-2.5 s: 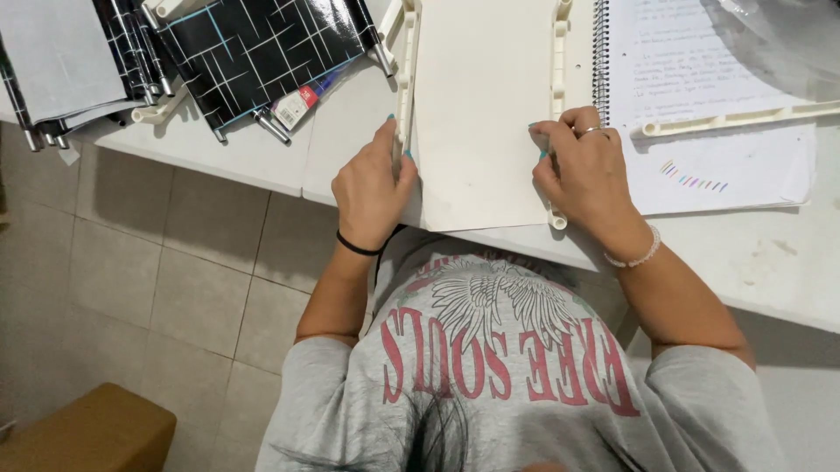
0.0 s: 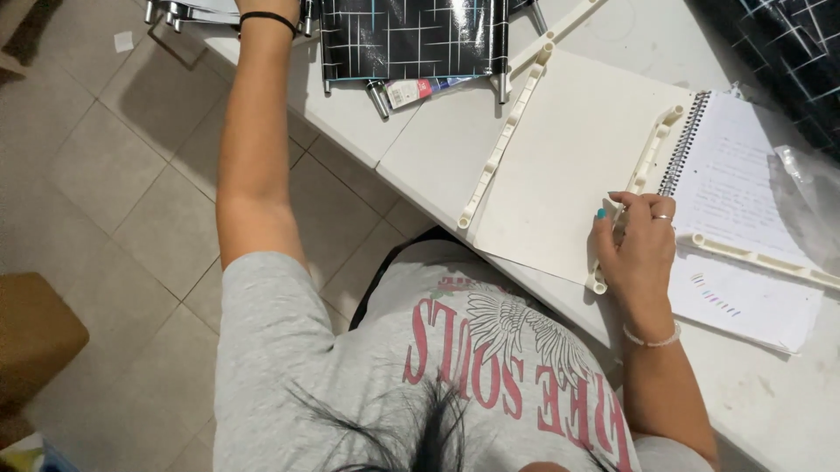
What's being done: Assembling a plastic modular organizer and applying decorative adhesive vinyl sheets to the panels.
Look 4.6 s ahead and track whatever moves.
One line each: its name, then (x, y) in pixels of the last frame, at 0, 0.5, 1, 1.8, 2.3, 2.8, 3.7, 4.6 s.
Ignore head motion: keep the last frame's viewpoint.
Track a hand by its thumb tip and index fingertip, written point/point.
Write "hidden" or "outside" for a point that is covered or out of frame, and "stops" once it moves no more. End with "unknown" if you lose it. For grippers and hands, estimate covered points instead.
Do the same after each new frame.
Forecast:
black grid-patterned shelf panel with metal rods: hidden hidden (378, 36) (569, 177) (579, 176) (583, 178) stops
cream plastic side bracket: (635, 190) (638, 199) (724, 214) (781, 245) (775, 253) (783, 251) (767, 248) (761, 248)
right hand: (603, 221)/(615, 201) (611, 220)/(635, 188) (704, 232)/(751, 197) (760, 249)/(818, 230) (798, 249)/(770, 252) (808, 257)/(781, 224) (785, 250)/(788, 213) (767, 254)/(786, 217)

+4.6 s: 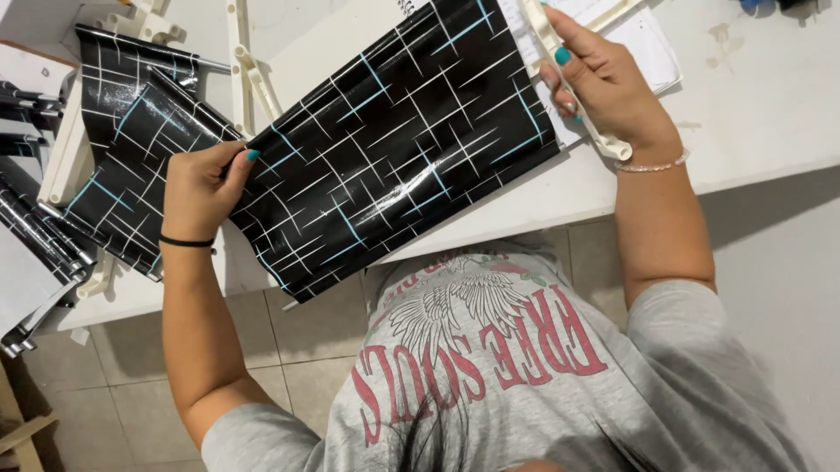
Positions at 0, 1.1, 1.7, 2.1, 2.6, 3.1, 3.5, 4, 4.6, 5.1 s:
black grid-patterned shelf panel with metal rods: (391, 151) (398, 153) (401, 155) (394, 156) (393, 158) (400, 158) (400, 159) (401, 161) (402, 165) (403, 156)
cream plastic side bracket: (556, 58) (580, 74) (576, 84) (570, 86) (568, 89) (573, 92) (572, 92) (570, 95) (560, 98) (560, 80)
left hand: (249, 151)/(252, 158) (260, 140)/(257, 153) (262, 141)/(258, 157) (253, 143)/(252, 159) (254, 148)/(250, 172) (256, 152)/(255, 152) (258, 151)/(252, 170) (261, 153)/(257, 167) (263, 153)/(264, 159) (267, 141)/(233, 114)
right hand: (560, 62)/(550, 10) outside/(549, 34) (559, 8)/outside (557, 7)/outside (555, 14)/outside (558, 7)/outside (557, 14)/outside (557, 24)/outside (544, 36)/outside (548, 23)/(555, 57)

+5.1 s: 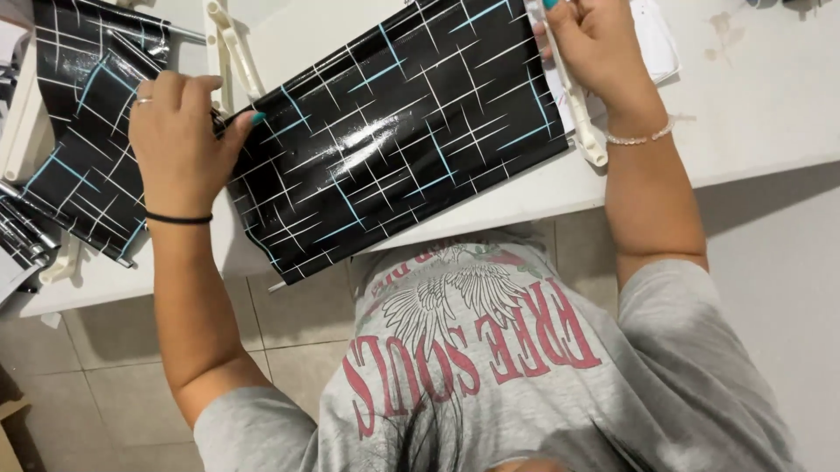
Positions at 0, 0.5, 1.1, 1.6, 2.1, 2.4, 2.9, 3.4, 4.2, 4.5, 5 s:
black grid-patterned shelf panel with metal rods: (394, 138) (374, 141) (367, 153) (363, 160) (368, 161) (371, 163) (373, 165) (362, 165) (373, 169) (369, 163) (381, 160)
cream plastic side bracket: (560, 63) (563, 81) (567, 88) (550, 80) (548, 79) (544, 80) (539, 78) (539, 79) (531, 79) (536, 74) (539, 69)
left hand: (249, 116)/(211, 85) (522, 180)/(519, 177) (536, 152)/(535, 143) (560, 147)/(548, 145) (554, 153)/(546, 148) (551, 154)/(547, 145) (558, 145)/(546, 152) (559, 146)/(542, 163) (551, 144)/(543, 149) (552, 142)/(545, 138) (530, 157)/(534, 140)
right hand: (551, 0)/(557, 37) (660, 62)/(633, 68) (593, 156)/(599, 126) (599, 159)/(587, 119) (599, 153)/(587, 110) (591, 157)/(582, 111) (588, 152)/(577, 111) (600, 146)/(576, 108) (586, 150)/(568, 109) (580, 151)/(573, 105) (578, 136)/(580, 106)

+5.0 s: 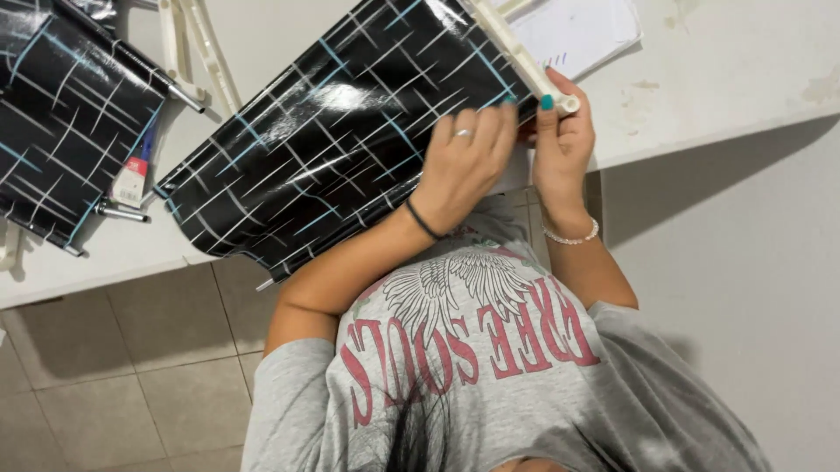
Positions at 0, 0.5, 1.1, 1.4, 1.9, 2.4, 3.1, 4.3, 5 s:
cream plastic side bracket: (507, 37) (524, 27) (519, 26) (519, 29) (517, 30) (518, 30) (516, 32) (511, 34) (506, 36)
left hand: (502, 121)/(505, 105) (333, 228)/(278, 202) (297, 265)/(285, 271) (290, 262)/(291, 258) (280, 269)/(281, 273) (282, 269)/(283, 287) (278, 263)/(275, 282) (277, 264)/(280, 281) (264, 266)/(259, 290)
right hand: (547, 102)/(548, 75) (559, 81)/(564, 55) (557, 75)/(558, 51) (562, 78)/(550, 57) (559, 80)/(548, 55) (562, 74)/(547, 51) (537, 92)/(550, 56) (533, 98)/(547, 83) (526, 99)/(532, 96)

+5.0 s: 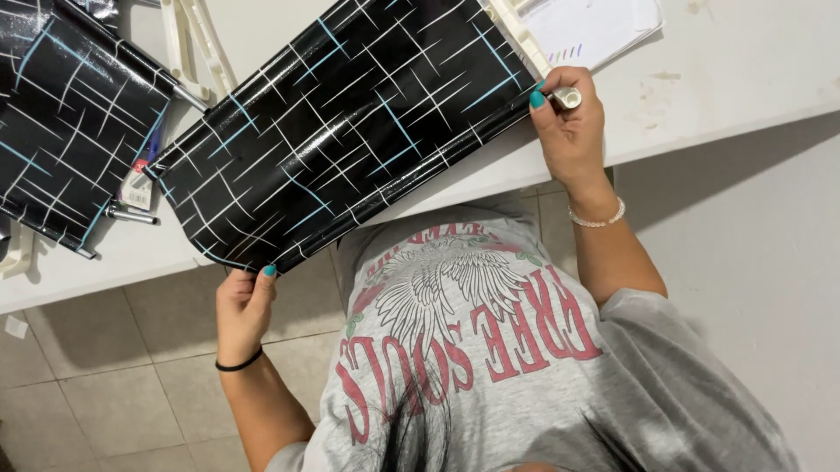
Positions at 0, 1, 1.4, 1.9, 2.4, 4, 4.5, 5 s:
black grid-patterned shelf panel with metal rods: (344, 131) (344, 127) (351, 127) (353, 125) (351, 126) hidden (305, 9) (297, 33)
cream plastic side bracket: (514, 29) (516, 25) (515, 28) (536, 28) (523, 20) hidden (327, 41) (315, 60)
left hand: (268, 269)/(264, 292) (267, 261)/(262, 283) (274, 259)/(274, 275) (286, 259)/(274, 285) (262, 262)/(265, 278) unknown
right hand: (536, 97)/(542, 93) (571, 79)/(547, 87) (570, 75)/(540, 88) (583, 71)/(550, 79) (571, 97)/(542, 88) unknown

